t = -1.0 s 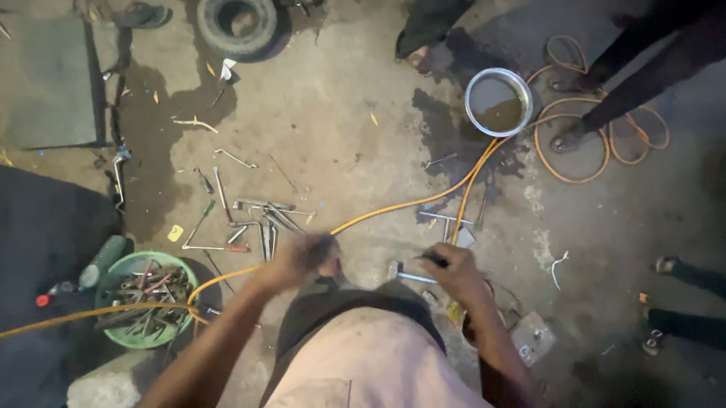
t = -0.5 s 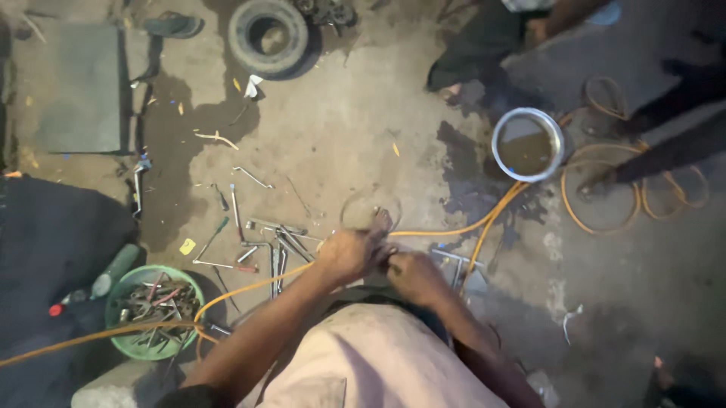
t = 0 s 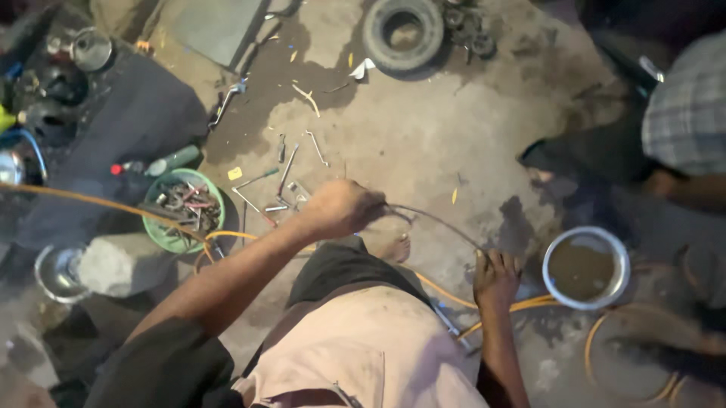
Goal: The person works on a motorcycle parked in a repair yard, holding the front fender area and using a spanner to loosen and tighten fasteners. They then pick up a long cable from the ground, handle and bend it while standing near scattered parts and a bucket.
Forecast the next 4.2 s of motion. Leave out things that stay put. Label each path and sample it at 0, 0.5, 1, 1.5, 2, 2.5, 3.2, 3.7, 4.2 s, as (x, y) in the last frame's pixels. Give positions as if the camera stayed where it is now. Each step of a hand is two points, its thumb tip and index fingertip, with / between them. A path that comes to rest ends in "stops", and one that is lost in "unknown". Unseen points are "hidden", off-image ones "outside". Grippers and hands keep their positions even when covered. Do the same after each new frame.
thin dark cable: (433, 219) (452, 137) (451, 51) (480, 74) (481, 60) (451, 3) (474, 39) (452, 71) (459, 58)
left hand: (380, 214)/(368, 211) (437, 133)/(430, 129) (415, 45)/(410, 45) (431, 52)/(428, 57) (438, 41)/(429, 57) outside (417, 54)/(420, 47) (439, 54)/(443, 49) (436, 13)/(431, 17)
right hand: (478, 253)/(484, 256) (472, 119)/(467, 135) (456, 91)/(462, 91) (541, 78)/(539, 82) (527, 70)/(501, 75) (517, 94)/(513, 87) (527, 43)/(537, 33) (446, 89)/(456, 96) (501, 90)/(516, 92)

